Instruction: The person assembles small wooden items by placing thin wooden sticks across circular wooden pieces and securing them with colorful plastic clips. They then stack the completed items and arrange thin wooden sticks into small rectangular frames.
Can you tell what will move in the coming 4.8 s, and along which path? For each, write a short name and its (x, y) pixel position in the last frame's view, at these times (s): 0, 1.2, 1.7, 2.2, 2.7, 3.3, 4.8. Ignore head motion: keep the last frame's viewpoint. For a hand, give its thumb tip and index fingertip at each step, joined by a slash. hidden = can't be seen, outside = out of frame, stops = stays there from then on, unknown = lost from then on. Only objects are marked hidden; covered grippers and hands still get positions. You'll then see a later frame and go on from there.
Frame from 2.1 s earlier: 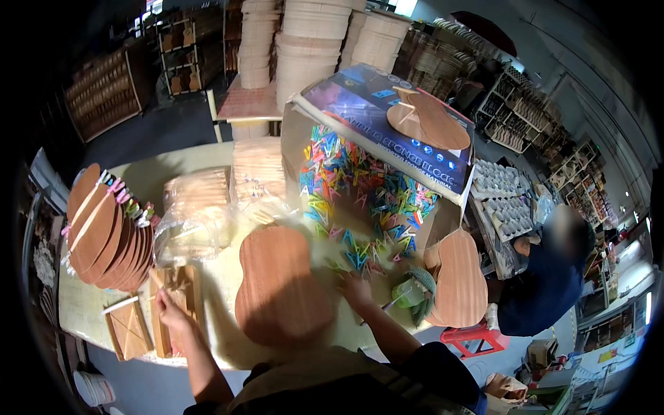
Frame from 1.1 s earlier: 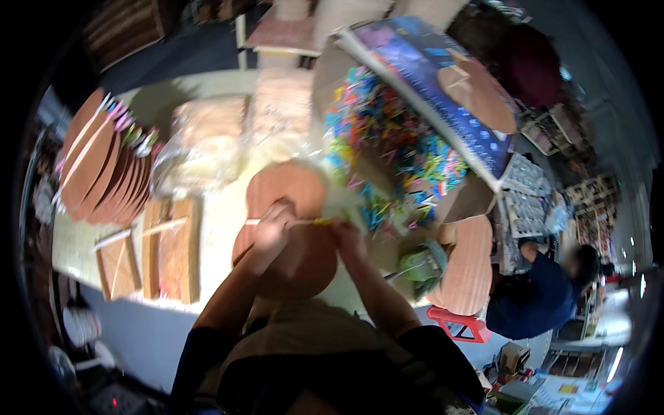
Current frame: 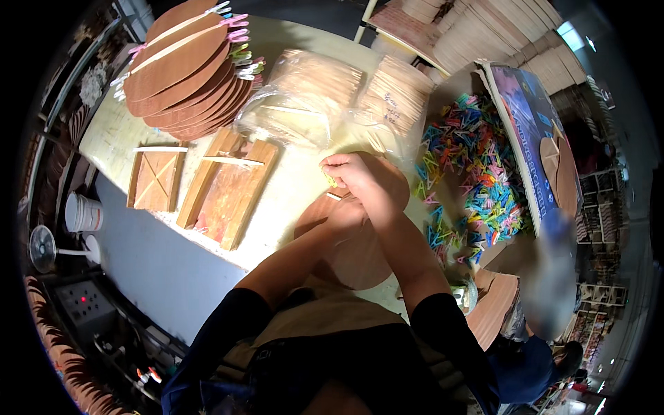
short thin wooden stick: (345, 200) (361, 206) stops
long thin wooden stick: (160, 149) (160, 149) (160, 149) (162, 148) (348, 240) (350, 237) (355, 239)
lime green plastic clip: (331, 179) (322, 189) stops
left hand: (366, 213)/(372, 210) (230, 164)/(230, 159) (166, 141)/(169, 142) (149, 156)/(148, 154) (341, 237)/(343, 237) (351, 235)/(352, 235) (311, 243)/(316, 234)
right hand: (323, 169)/(319, 167) (401, 234)/(400, 219) (413, 231)/(416, 228) (393, 265)/(397, 261) (413, 260)/(411, 259) (411, 247)/(409, 248) (487, 311)/(506, 321)

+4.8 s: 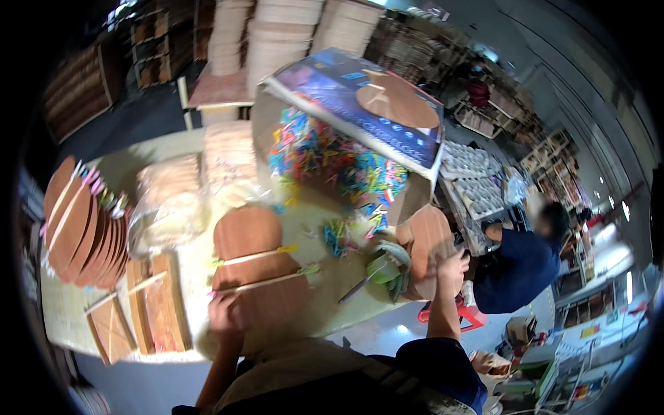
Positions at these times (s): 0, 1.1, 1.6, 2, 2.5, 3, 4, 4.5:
guitar-shaped wooden panel: (257, 270) (62, 194) (66, 204) (64, 210) stops
guitar-shaped wooden panel: (431, 249) (450, 236) (277, 264) (258, 272) stops
short thin wooden stick: (252, 256) (55, 175) (59, 189) stops
long thin wooden stick: (261, 282) (63, 200) (64, 204) stops
short thin wooden stick: (147, 282) (147, 282) (147, 282) (147, 282) (152, 278) (213, 258) (257, 258) (256, 257)
yellow plastic clip: (287, 249) (81, 143) (78, 162) stops
lime green plastic clip: (214, 264) (32, 210) (42, 220) stops
green plastic clip: (309, 270) (101, 152) (91, 163) stops
pink plastic clip: (216, 295) (33, 253) (41, 248) stops
blue plastic clip: hidden hidden hidden (278, 210) (278, 210) (283, 223) (293, 249) (293, 249)
left hand: (237, 307)/(234, 298) (63, 263)/(62, 261) (56, 257)/(57, 257) (121, 297)/(118, 293) (148, 283)/(152, 284) (205, 266)/(205, 262) (256, 257)/(257, 258) (258, 257)/(257, 258)
right hand: (437, 257)/(462, 250) (441, 253)/(437, 249) (341, 267)/(333, 263) (310, 282)/(304, 280) (322, 258)/(323, 252) (288, 216)/(280, 203) (308, 249)/(305, 247) (298, 225)/(299, 214)

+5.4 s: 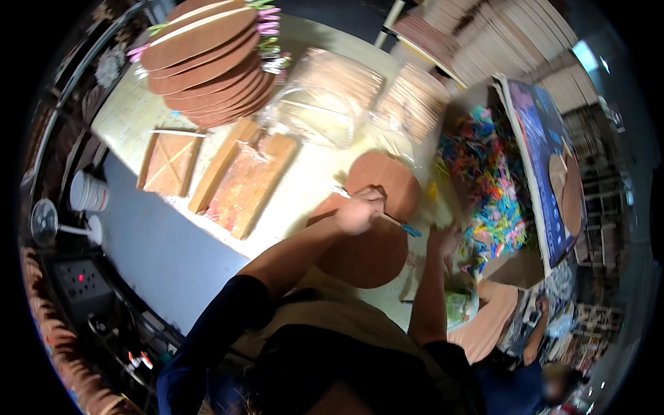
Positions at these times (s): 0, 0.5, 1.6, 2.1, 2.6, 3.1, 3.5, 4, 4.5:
guitar-shaped wooden panel: (368, 221) (368, 221) (368, 221) (368, 221) (368, 221) (368, 221) (370, 222) (309, 151) (199, 20)
short thin wooden stick: (376, 212) (375, 211) (375, 211) (375, 211) (375, 211) (375, 211) (375, 210) (316, 128) (199, 6)
long thin wooden stick: (178, 133) (179, 132) (367, 245) (369, 245) (365, 242) (330, 224) (365, 243) (305, 194) (180, 22)
blue plastic clip: (411, 230) (411, 230) (411, 230) (411, 230) (411, 230) (411, 230) (409, 231) (400, 152) outside
white plastic clip: (341, 192) (341, 192) (341, 192) (341, 192) (341, 192) (343, 191) (343, 190) (243, 114) (161, 20)
blue plastic clip: hidden hidden (421, 271) (414, 268) (413, 268) (413, 268) (411, 269) (410, 220) outside
lime green plastic clip: hidden hidden (434, 241) (434, 241) (418, 189) (367, 202) (318, 216) (219, 170) (136, 46)
left hand: (377, 214)/(379, 213) (186, 139)/(185, 139) (358, 240)/(359, 239) (360, 238)/(360, 238) (362, 240)/(362, 237) (360, 236)/(367, 230) (331, 245)/(327, 231) (261, 222)/(259, 207) (167, 58)/(138, 59)
right hand: (433, 221)/(452, 213) (421, 253)/(438, 253) (423, 268)/(423, 269) (419, 256)/(416, 255) (409, 192)/(414, 186) (300, 206)/(298, 201) (407, 230)/(407, 215) (444, 283)/(431, 256) (295, 226)/(284, 204)

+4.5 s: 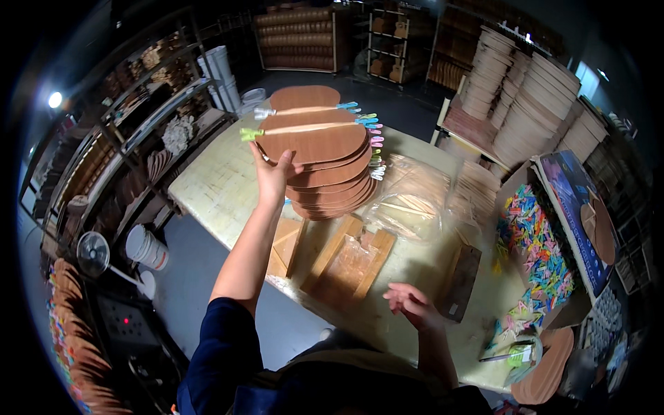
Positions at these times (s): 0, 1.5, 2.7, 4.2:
guitar-shaped wooden panel: (309, 124) (308, 133) (294, 128) hidden
short thin wooden stick: (306, 110) (299, 118) (287, 111) hidden
long thin wooden stick: (308, 127) (309, 145) (313, 125) hidden
blue plastic clip: (348, 106) (343, 107) (325, 96) hidden
white plastic clip: (265, 113) (252, 128) (252, 124) hidden
blue plastic clip: (366, 121) (366, 122) (343, 111) hidden
lime green plastic clip: (251, 134) (256, 150) (245, 150) hidden
stack of clipped wooden panels: (327, 168) (322, 165) (313, 155) hidden
left hand: (285, 154)/(248, 147) (299, 199)/(300, 142) (297, 180)/(290, 129) unknown
right hand: (405, 301)/(393, 286) (400, 211)/(401, 207) (350, 186)/(342, 188) outside

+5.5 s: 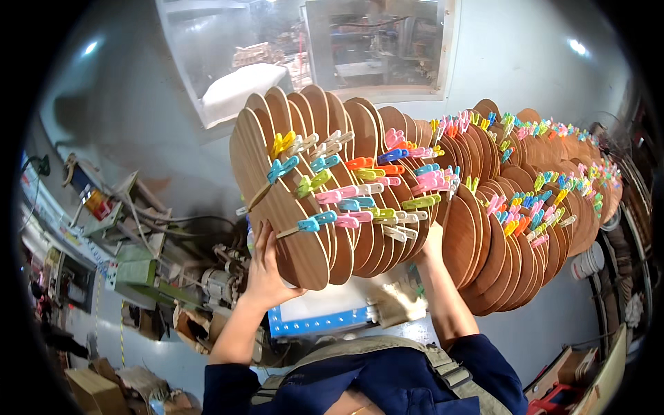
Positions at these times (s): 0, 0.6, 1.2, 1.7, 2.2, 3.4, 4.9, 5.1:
guitar-shaped wooden panel: (272, 202) (301, 185) (308, 187) (308, 183) (348, 207) hidden hidden hidden
long thin wooden stick: (284, 232) (307, 193) (315, 190) (308, 187) hidden hidden hidden hidden
yellow plastic clip: (282, 143) (295, 151) (304, 148) hidden hidden hidden hidden hidden
blue plastic clip: (281, 168) (295, 156) (304, 153) (306, 152) hidden hidden hidden hidden
blue plastic clip: (317, 221) (311, 164) (323, 159) (316, 160) hidden hidden hidden hidden
stack of clipped wooden panels: (342, 192) (356, 183) (358, 184) (359, 184) (388, 197) hidden hidden hidden
left hand: (306, 284)/(276, 231) (328, 241)/(302, 199) (332, 241)/(306, 199) (322, 246)/(294, 203) (441, 349)/(445, 348) outside unknown
right hand: (410, 216)/(409, 210) (421, 182)/(424, 173) (438, 169)/(442, 162) (440, 221)/(443, 202) (539, 361)/(545, 351) unknown

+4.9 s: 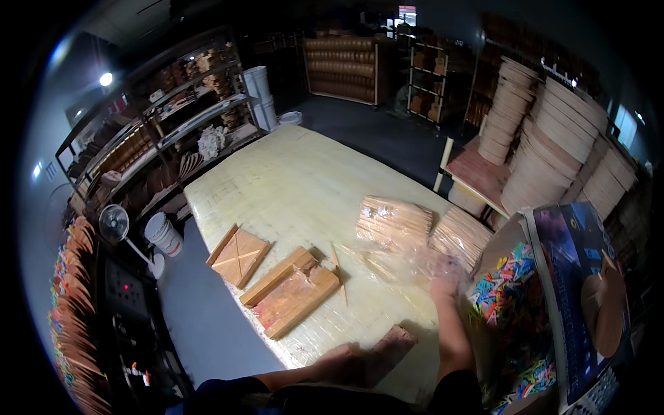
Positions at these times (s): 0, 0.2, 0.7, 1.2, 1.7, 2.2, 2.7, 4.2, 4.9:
bundle of thin wooden sticks: hidden hidden (442, 269) (442, 325) (366, 349) (374, 342) (390, 339) (396, 350) (396, 350)
left hand: (359, 357)/(365, 358) (362, 363)/(364, 361) (360, 357)/(360, 357) (358, 348)/(361, 349) (375, 370)/(382, 331) (382, 364)/(388, 340) (363, 394)/(372, 388) (368, 374)/(371, 372) (365, 374)/(372, 374)
right hand: (440, 275)/(444, 261) (447, 280)/(456, 259) (439, 289)/(445, 270) (426, 331)/(445, 316) (349, 357)/(366, 340) (364, 353)/(381, 347) (401, 349)/(412, 333) (391, 384)/(388, 381) (407, 381)/(401, 382)

